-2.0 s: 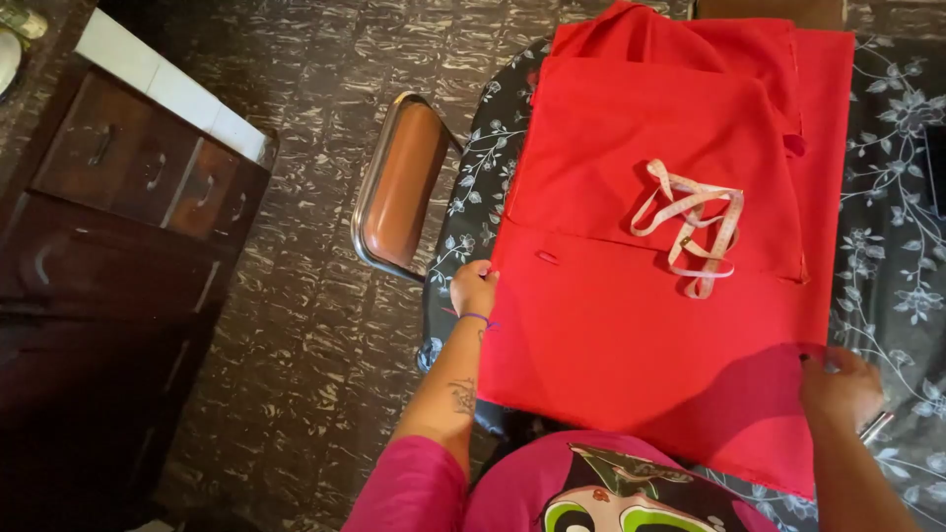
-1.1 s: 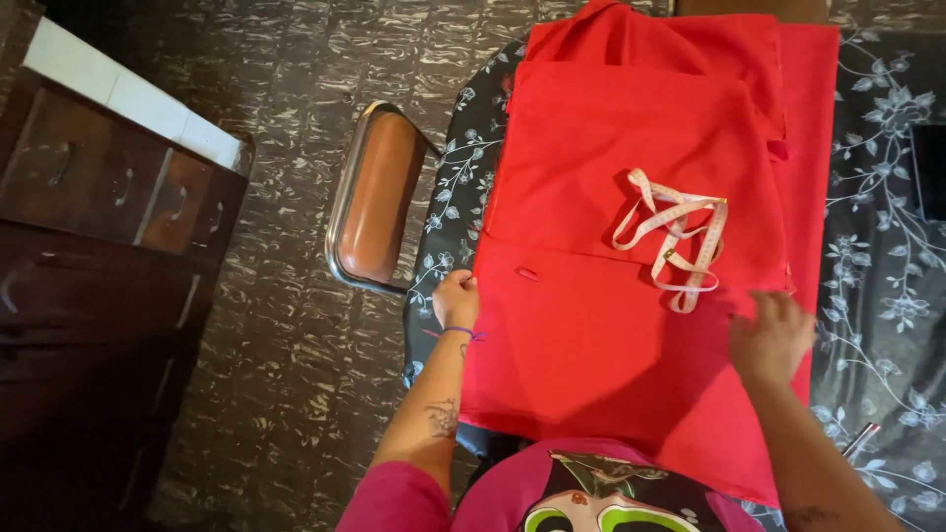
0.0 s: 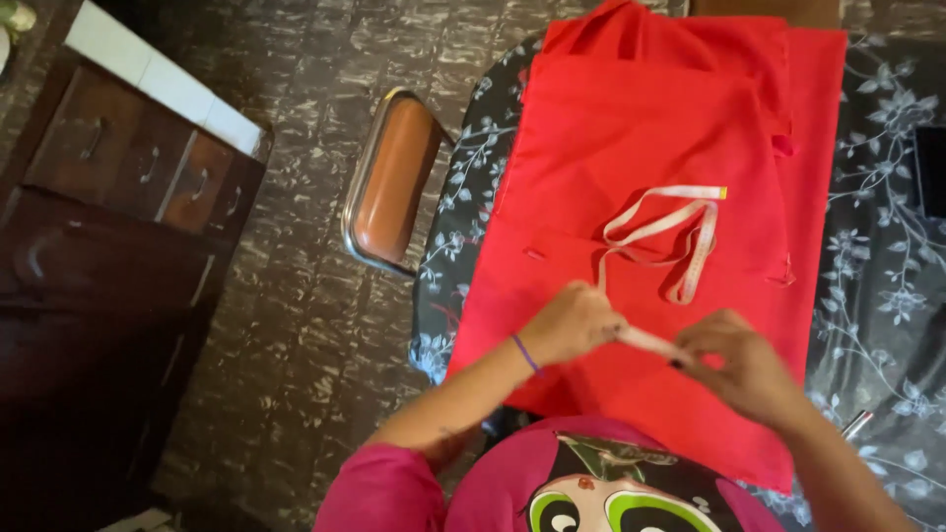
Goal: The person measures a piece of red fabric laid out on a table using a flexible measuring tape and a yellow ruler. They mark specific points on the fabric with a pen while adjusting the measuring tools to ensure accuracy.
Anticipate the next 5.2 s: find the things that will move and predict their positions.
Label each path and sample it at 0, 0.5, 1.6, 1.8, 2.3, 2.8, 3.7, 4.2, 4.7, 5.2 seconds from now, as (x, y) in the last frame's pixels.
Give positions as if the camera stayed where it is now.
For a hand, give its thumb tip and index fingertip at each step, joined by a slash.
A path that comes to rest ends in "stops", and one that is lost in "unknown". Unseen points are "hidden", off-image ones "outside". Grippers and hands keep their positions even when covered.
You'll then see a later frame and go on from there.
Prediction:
flexible measuring tape: (650, 236) (665, 257) (607, 221) (594, 218) (584, 218) (579, 215) (579, 217) (578, 215) (580, 216) (595, 220)
left hand: (623, 332)/(612, 336) (621, 318)/(635, 312) (565, 330)/(581, 315) (537, 370)/(557, 344) (526, 394)/(559, 349) (521, 394)/(557, 352) (515, 392)/(563, 343) (516, 391)/(564, 343) (515, 389)/(560, 350) (547, 342)/(572, 301)
right hand: (677, 361)/(683, 365) (655, 368)/(673, 306) (569, 384)/(569, 382) (564, 382)/(563, 385) (555, 398)/(553, 398) (552, 400)/(559, 406) (551, 394)/(553, 397) (550, 395)/(554, 398) (554, 401)/(556, 403) (555, 400)/(558, 407)

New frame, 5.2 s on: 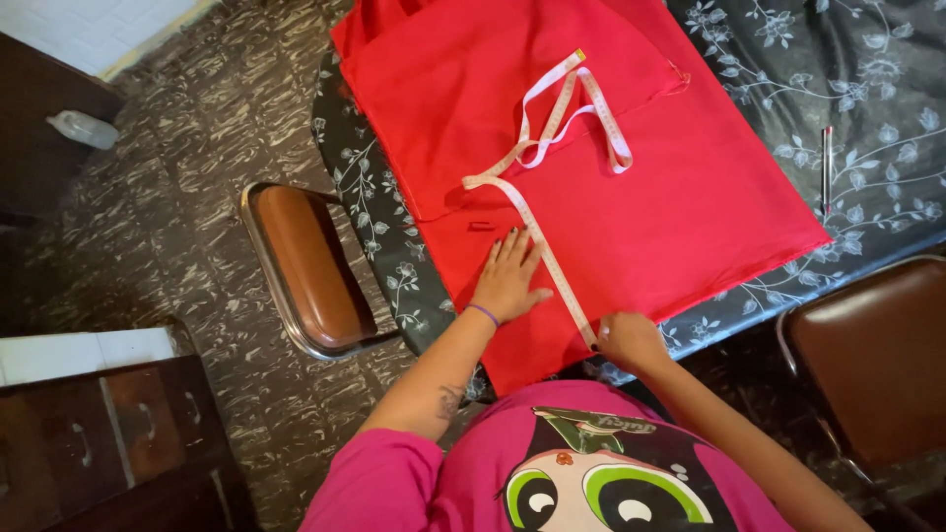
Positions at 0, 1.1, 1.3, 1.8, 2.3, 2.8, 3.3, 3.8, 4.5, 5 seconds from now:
flexible measuring tape: (503, 166) (518, 149) (514, 152) (512, 159) (513, 158) (512, 158) stops
pen with red end: (826, 170) (826, 170) (826, 170) (861, 168) (562, 220) (550, 208) (543, 206) (536, 210) (529, 227) (529, 225)
left hand: (551, 295)/(542, 245) (556, 259)/(505, 185) (551, 263)/(505, 187) (550, 266)/(505, 192) (532, 256)/(506, 190) (541, 267)/(508, 193) (536, 258)/(507, 189) (537, 263)/(506, 192) (514, 265)/(494, 187) (515, 262)/(494, 186)
right hand: (598, 336)/(605, 340) (602, 338)/(616, 338) (745, 209)/(776, 211) (857, 194)/(853, 185) (547, 217)/(552, 213) (532, 203)/(535, 201) (530, 201)/(530, 197) (519, 207)/(524, 204) (518, 219)/(517, 214) (517, 217)/(517, 215)

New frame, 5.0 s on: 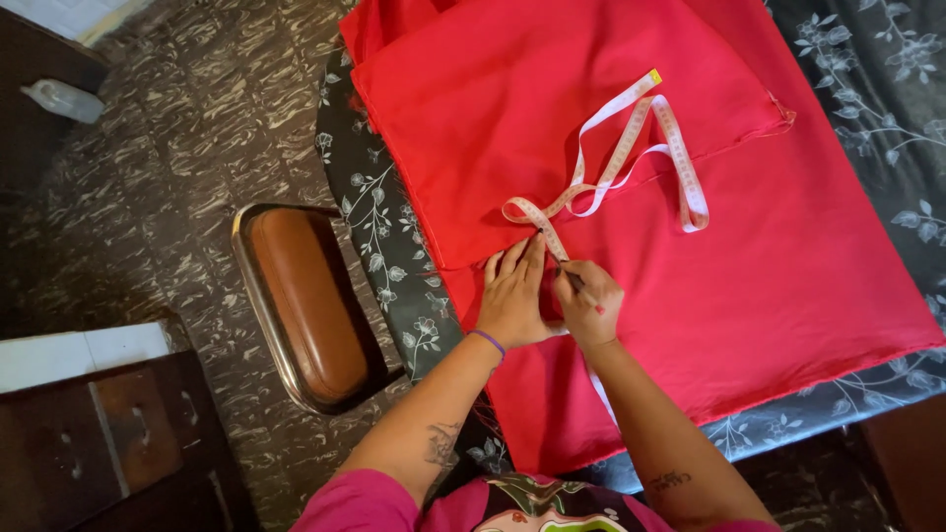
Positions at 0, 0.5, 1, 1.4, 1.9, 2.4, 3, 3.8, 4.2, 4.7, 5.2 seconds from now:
flexible measuring tape: (556, 207) (565, 211) (550, 213) (558, 228) (557, 232) (618, 208) (634, 191) (632, 181) (636, 178) (629, 170) (630, 163)
pen with red end: (581, 288) (821, 376) (651, 424) (715, 433) (692, 448) (805, 403) (803, 403) (811, 411) (803, 409) (800, 402) (730, 320)
left hand: (561, 330)/(540, 237) (578, 337)/(547, 241) (551, 267)/(532, 244) (565, 251)/(535, 239) (554, 266)/(540, 262) (625, 218)/(606, 209) (641, 202)/(628, 196) (636, 196)/(629, 189) (638, 194)/(627, 206) (671, 236)/(648, 187) (675, 237)/(645, 184)
right hand: (564, 270)/(563, 268) (766, 359)/(817, 336) (608, 417)/(629, 412) (650, 419)/(680, 415) (639, 437)/(658, 436) (736, 402)/(762, 392) (729, 387)/(757, 383) (730, 393)/(756, 403) (736, 392)/(756, 406) (735, 392)/(759, 406) (690, 308)/(685, 284)

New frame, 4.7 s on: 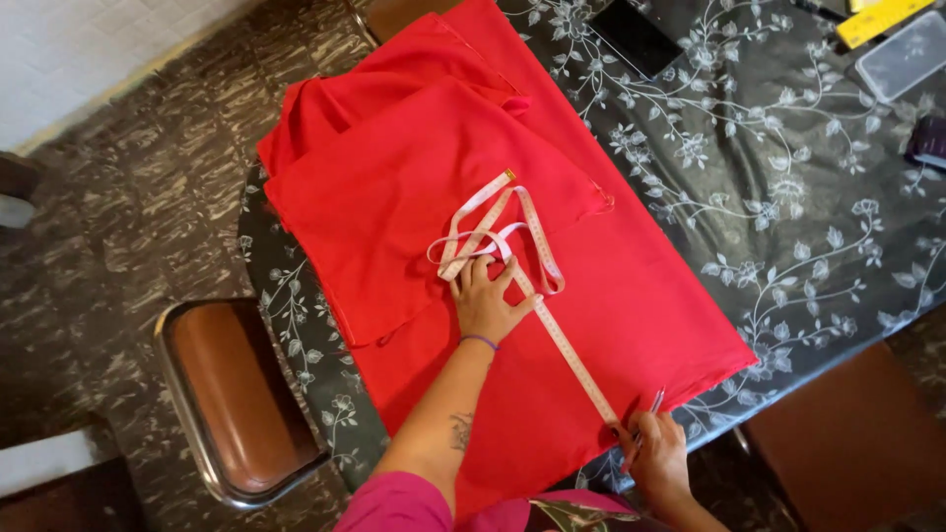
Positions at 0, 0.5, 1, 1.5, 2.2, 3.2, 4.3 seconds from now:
pen with red end: (643, 429) (577, 376) (555, 300) (551, 302) (544, 309) (539, 314) (622, 418)
left hand: (535, 298)/(513, 260) (539, 299)/(512, 258) (533, 308)/(515, 262) (533, 308)/(515, 259) (521, 310)/(516, 261) (517, 308)/(515, 260) (566, 262)/(555, 260)
right hand: (612, 426)/(632, 436) (560, 357)/(554, 337) (535, 282)/(538, 282) (537, 286)/(535, 285) (526, 293)/(527, 293) (524, 295)/(524, 297) (603, 415)/(619, 420)

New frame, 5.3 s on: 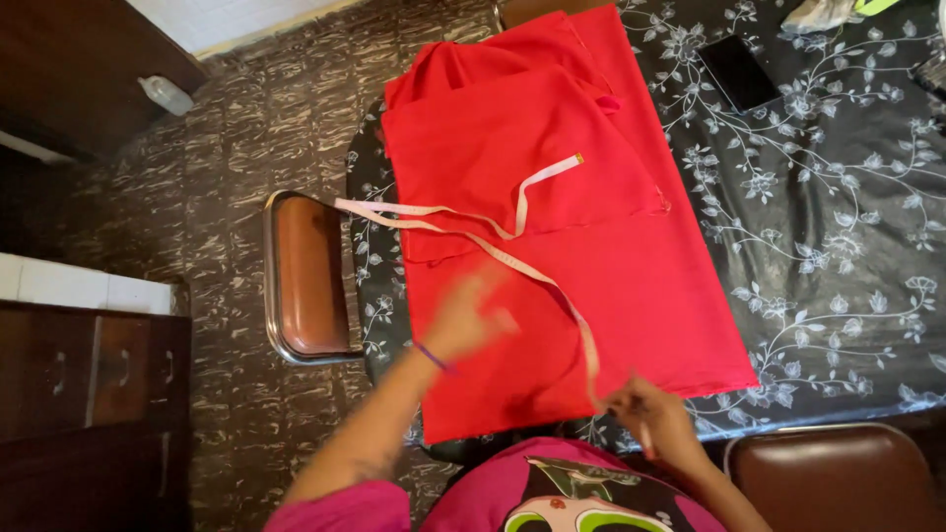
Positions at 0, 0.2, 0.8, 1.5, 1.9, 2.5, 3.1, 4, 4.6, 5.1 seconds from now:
flexible measuring tape: (473, 236) (459, 239) (430, 254) (519, 221) (532, 219) (513, 207) (534, 199) (531, 201) (528, 202) (533, 196)
pen with red end: (641, 421) (595, 421) (620, 463) (690, 387) (700, 394) (711, 398) stops
left hand: (514, 321)/(507, 274) (551, 434)/(542, 425) (502, 389)/(496, 383) (617, 248)/(614, 243) (627, 254)/(626, 247) (601, 201)/(613, 203) (613, 190)/(622, 198) (644, 240)/(637, 199) (638, 229)/(635, 213) (643, 237)/(643, 227)
right hand: (636, 383)/(611, 409) (563, 429)/(580, 425) (584, 455)/(606, 463) (674, 379)/(686, 381) (679, 393)/(692, 389) (695, 386)/(700, 397) (694, 386)/(706, 396) (697, 382)/(701, 396) (695, 388)/(699, 393) (695, 387)/(702, 387)

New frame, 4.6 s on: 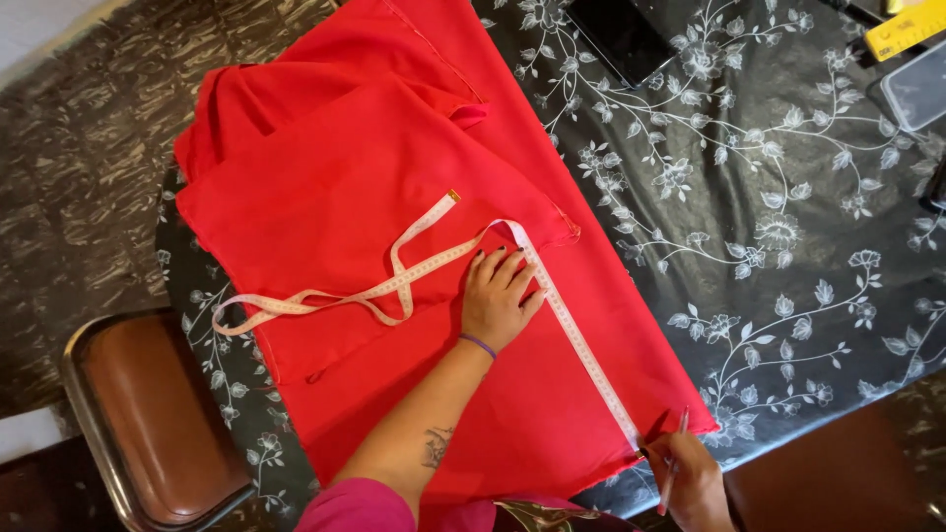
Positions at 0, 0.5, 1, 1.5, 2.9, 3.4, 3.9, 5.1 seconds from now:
pen with red end: (673, 463) (672, 463) (592, 285) (578, 288) (580, 290) (562, 297) (562, 300) (667, 439)
left hand: (542, 286)/(533, 264) (548, 300)/(547, 281) (550, 302)/(545, 284) (546, 301)/(539, 291) (547, 301)/(540, 290) (537, 312)/(537, 296) (535, 313)/(536, 298) (553, 302)/(560, 285)
right hand: (648, 449)/(653, 458) (649, 450)/(656, 452) (560, 268)/(565, 267) (551, 269)/(558, 274) (557, 273)/(561, 279) (538, 281)/(546, 289) (539, 281)/(545, 290) (632, 434)/(652, 446)

